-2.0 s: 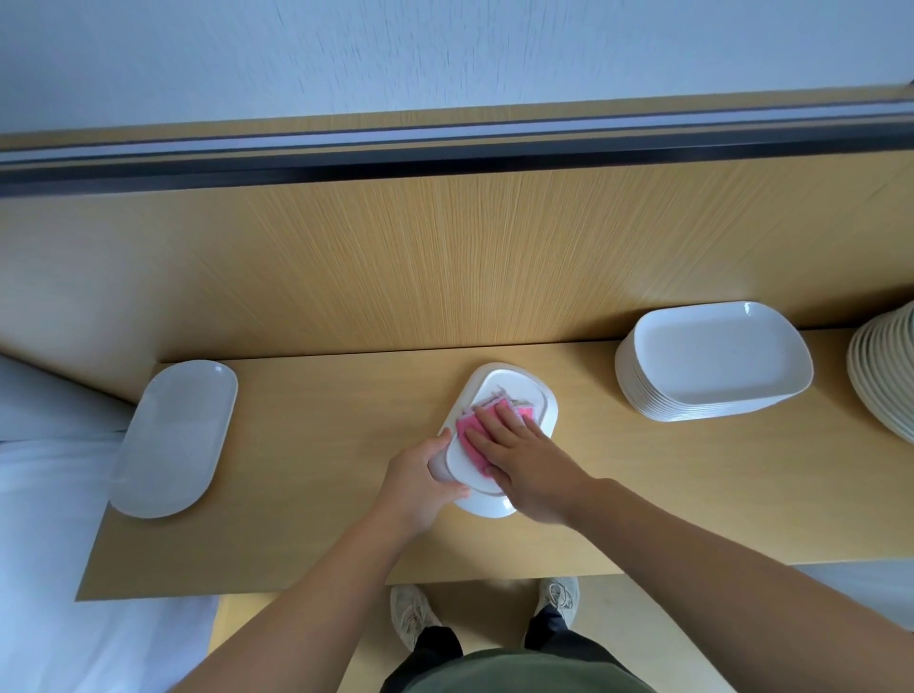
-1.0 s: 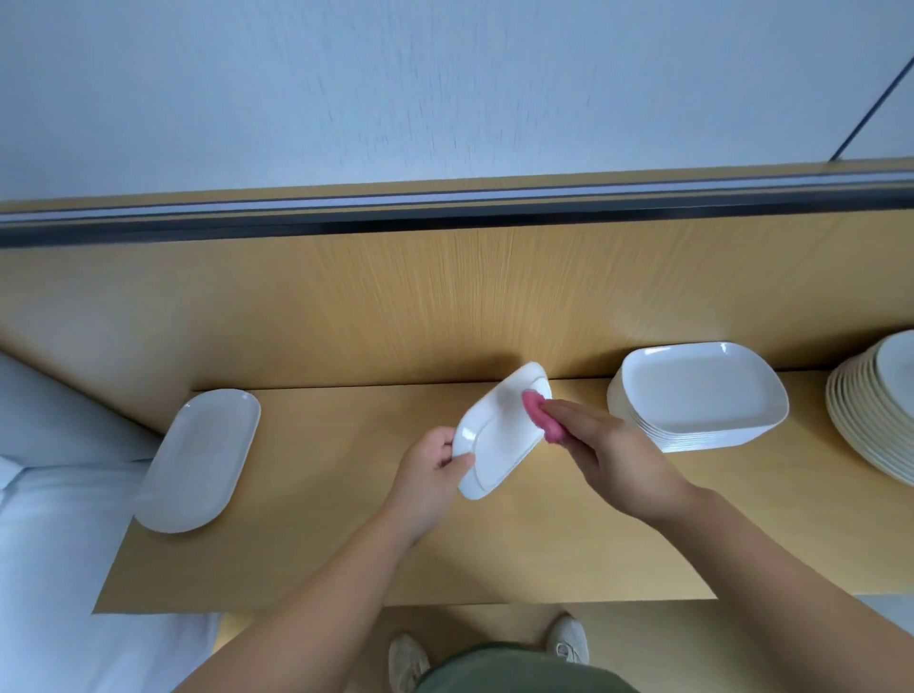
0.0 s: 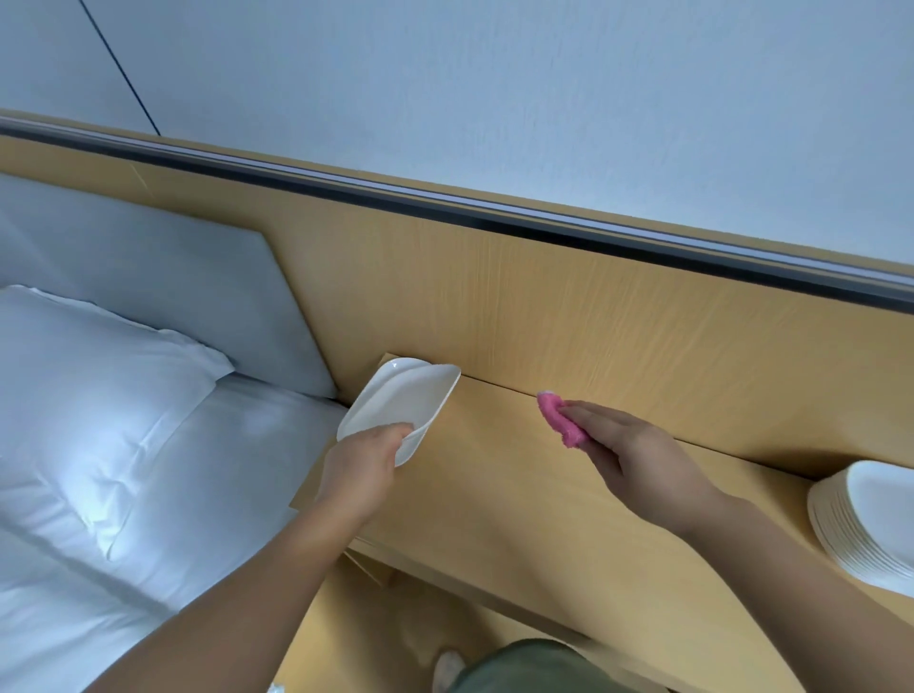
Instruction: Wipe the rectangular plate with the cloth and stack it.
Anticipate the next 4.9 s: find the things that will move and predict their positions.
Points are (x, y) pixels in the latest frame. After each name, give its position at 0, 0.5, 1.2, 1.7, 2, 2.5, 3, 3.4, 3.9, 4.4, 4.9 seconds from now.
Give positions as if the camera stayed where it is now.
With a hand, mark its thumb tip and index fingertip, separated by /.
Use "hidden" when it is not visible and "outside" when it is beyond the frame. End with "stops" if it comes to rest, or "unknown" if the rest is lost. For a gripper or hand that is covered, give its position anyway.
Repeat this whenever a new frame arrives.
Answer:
pink cloth: (560, 419) (531, 426) (555, 434) (833, 479) outside outside outside outside (820, 475) (788, 490) (703, 500)
white rectangular plate: (885, 512) (885, 512) (885, 512) (885, 512) (885, 512) (901, 527) (869, 511) (763, 480) (667, 521) (660, 532) (649, 533)
left hand: (385, 443)/(407, 417) (377, 459)/(396, 444) (400, 460)/(398, 464) (639, 467)/(634, 450) (813, 510)/(798, 485) (858, 498)/(837, 492) (817, 463)/(819, 458) (701, 446)/(707, 437) (604, 479)/(614, 475) (594, 497)/(605, 502) (622, 553)/(601, 468)
right hand: (577, 441)/(556, 407) (547, 448)/(526, 416) (570, 453)/(551, 421) (850, 503)/(825, 463) outside outside outside outside (837, 496)/(815, 454) (805, 507)/(782, 477) (719, 545)/(700, 516)

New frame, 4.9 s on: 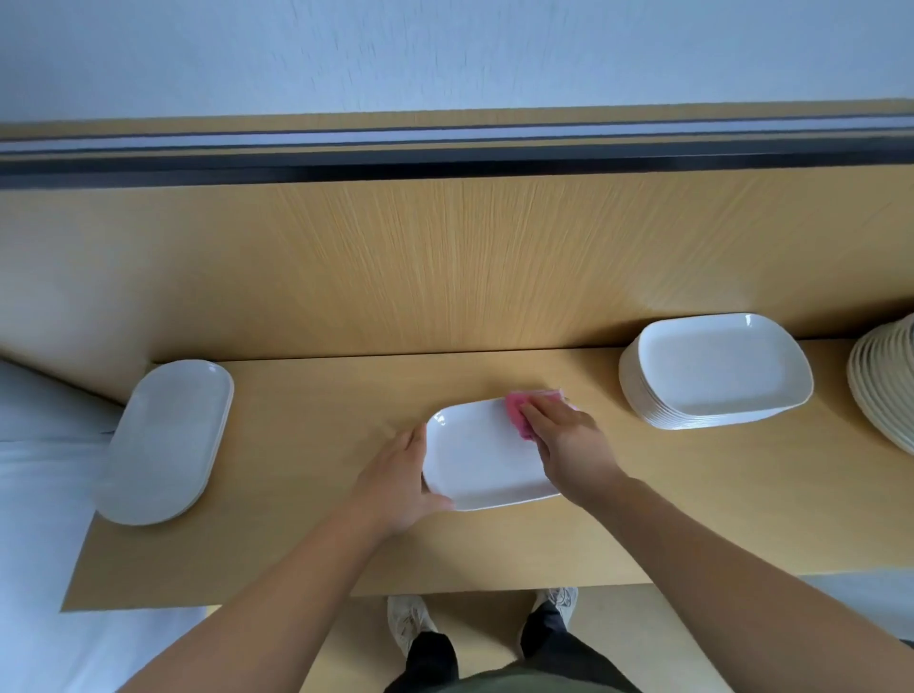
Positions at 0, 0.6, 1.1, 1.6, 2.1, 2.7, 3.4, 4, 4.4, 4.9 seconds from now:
pink cloth: (527, 409) (494, 412) (460, 430) (459, 463) (509, 476) (503, 422) (555, 452) (585, 460) (605, 409) (558, 416)
white rectangular plate: (493, 453) (503, 447) (505, 447) (505, 446) (504, 447) (502, 447) (501, 445) (509, 438) (509, 411) (491, 439)
left hand: (457, 497)/(425, 415) (456, 494)/(424, 411) (457, 497)/(426, 413) (456, 495)/(432, 419) (452, 492)/(435, 416) (458, 500)/(459, 457) (461, 508)/(445, 510) (461, 489)/(465, 485) (460, 404)/(448, 420) (439, 404)/(442, 422)
right hand: (547, 447)/(526, 426) (484, 452)/(474, 406) (475, 480)/(434, 429) (464, 509)/(434, 465) (519, 505)/(487, 491) (513, 469)/(491, 444) (547, 482)/(540, 460) (595, 480)/(579, 445) (616, 435)/(604, 389) (566, 437)/(551, 401)

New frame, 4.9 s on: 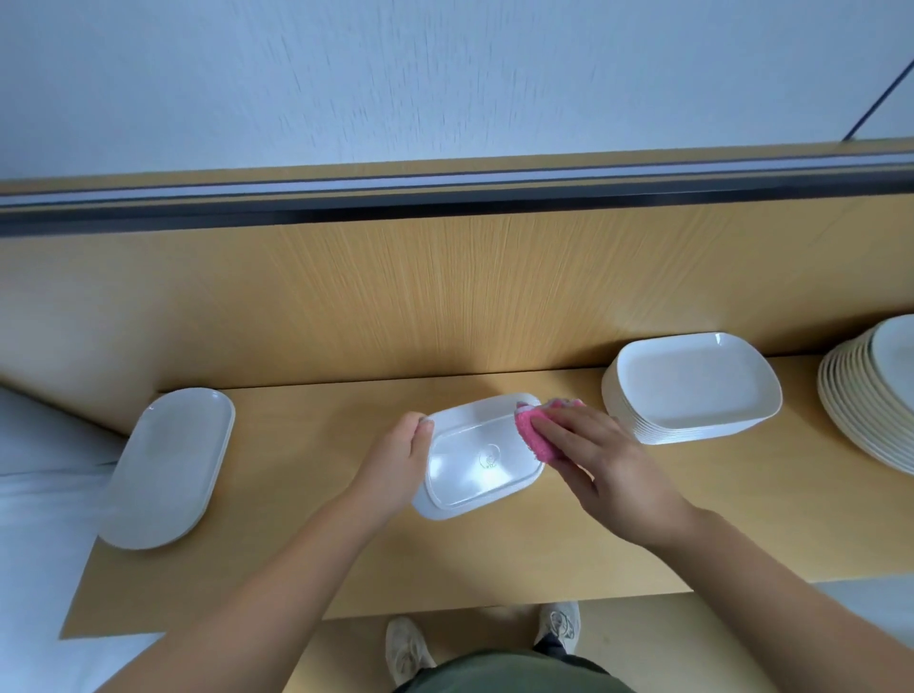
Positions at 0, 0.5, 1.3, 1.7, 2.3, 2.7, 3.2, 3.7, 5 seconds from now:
pink cloth: (540, 430) (445, 421) (496, 415) (527, 443) (524, 437) (525, 466) (515, 504) (508, 462) (491, 488)
white rectangular plate: (480, 456) (465, 455) (472, 463) (479, 477) (483, 486) (494, 474) (493, 466) (491, 462) (491, 456)
left hand: (430, 423)/(433, 440) (423, 448)/(422, 445) (430, 462)/(426, 450) (438, 485)/(434, 441) (450, 547)/(443, 472) (480, 541)/(451, 472) (480, 528)/(445, 464) stops
right hand: (548, 449)/(533, 416) (455, 441)/(440, 424) (493, 432)/(486, 403) (522, 459)/(515, 429) (517, 457)/(511, 423) (515, 490)/(515, 446) (514, 530)/(504, 487) (509, 484)/(494, 458) (502, 523)/(467, 486)

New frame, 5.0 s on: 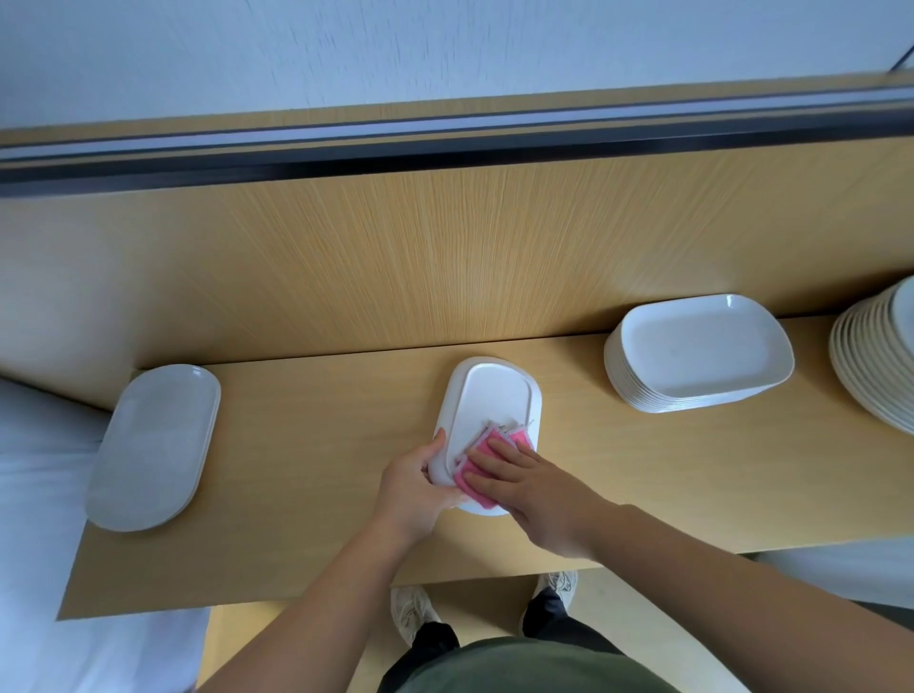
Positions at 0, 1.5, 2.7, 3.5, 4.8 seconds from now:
pink cloth: (488, 462) (366, 396) (287, 417) (671, 334) (814, 308)
white rectangular plate: (487, 432) (244, 408) (181, 435) (154, 446) (154, 446)
white rectangular plate: (707, 346) (707, 346) (707, 346) (707, 346) (593, 352)
left hand: (473, 501)/(443, 437) (180, 496)/(211, 457) (164, 510)/(187, 480) (522, 370)/(526, 346) (540, 353)/(550, 344)
right hand: (500, 495)/(464, 460) (404, 411)/(347, 381) (324, 438)/(274, 410) (690, 359)/(663, 315) (831, 334)/(811, 288)

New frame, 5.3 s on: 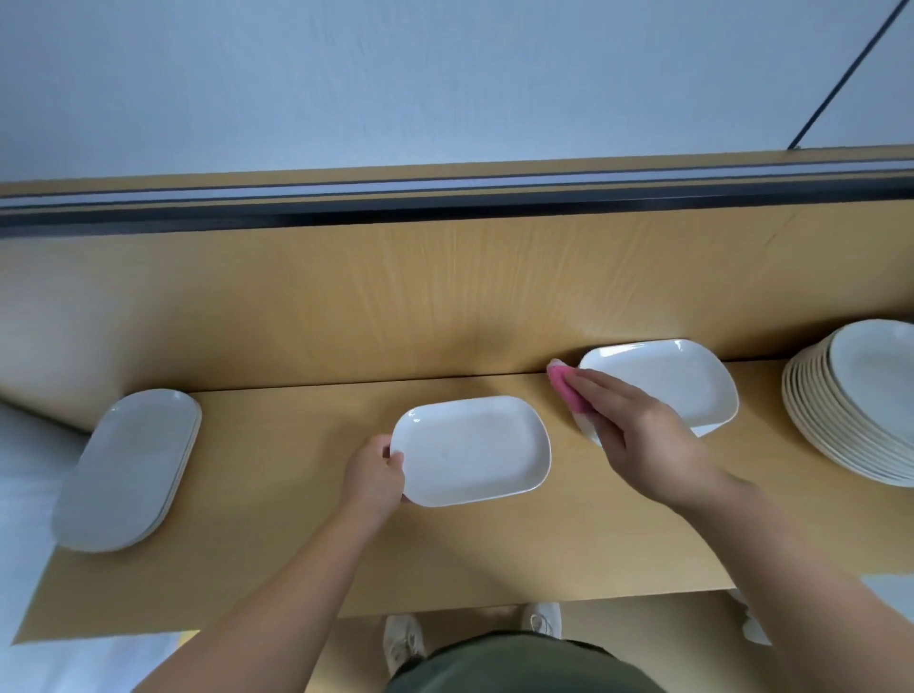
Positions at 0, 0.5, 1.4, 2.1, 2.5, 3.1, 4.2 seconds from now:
pink cloth: (567, 386) (489, 412) (451, 431) (408, 460) (408, 475) (473, 485) (488, 470)
white rectangular plate: (471, 450) (470, 469) (479, 476) (482, 475) (480, 471) (475, 471) (468, 469)
left hand: (391, 450)/(401, 443) (382, 466)/(385, 463) (402, 508)/(389, 422) (403, 511)/(389, 423) (396, 508)/(391, 427) (400, 505)/(392, 423) (404, 514)/(388, 518)
right hand: (586, 405)/(561, 366) (502, 426)/(477, 399) (450, 469)/(440, 421) (421, 507)/(382, 461) (414, 527)/(388, 479) (478, 503)/(454, 499) (480, 496)/(479, 484)

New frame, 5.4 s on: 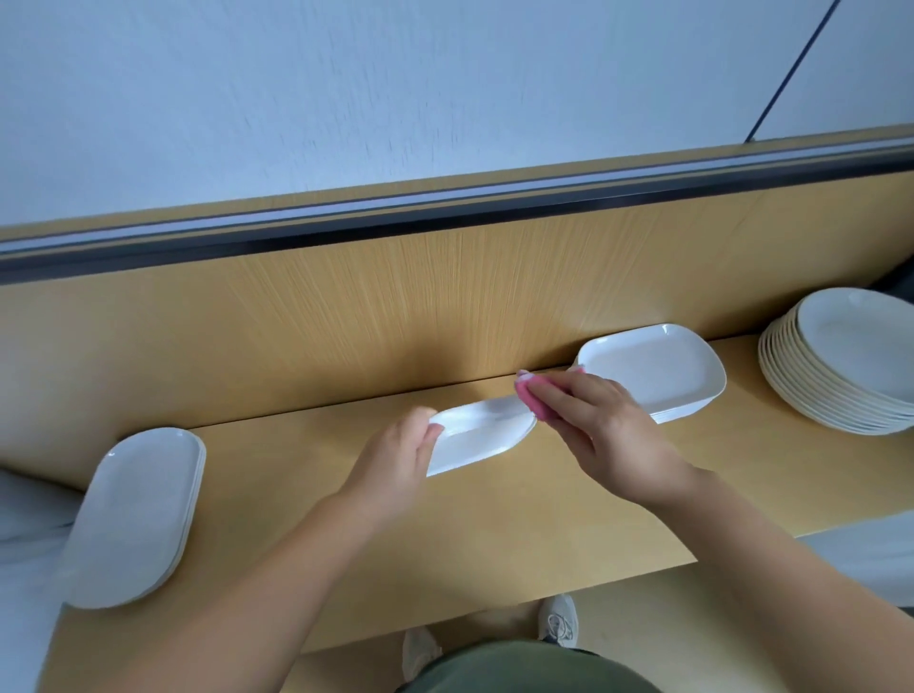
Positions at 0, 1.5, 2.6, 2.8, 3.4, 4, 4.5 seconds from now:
pink cloth: (533, 394) (438, 433) (501, 437) (495, 432) (490, 456) (491, 482) (491, 461)
white rectangular plate: (478, 433) (469, 465) (460, 474) (461, 477) (463, 459) stops
left hand: (434, 424)/(432, 424) (421, 465)/(424, 441) (421, 495)/(418, 445) (428, 530)/(421, 458) (455, 518)/(429, 465) (446, 527)/(418, 448) (450, 521)/(423, 442)
right hand: (546, 405)/(523, 379) (447, 460)/(443, 442) (507, 448)/(497, 417) (494, 442)/(486, 417) (486, 474)/(487, 434) (484, 508)/(479, 464) (492, 482)/(476, 457)

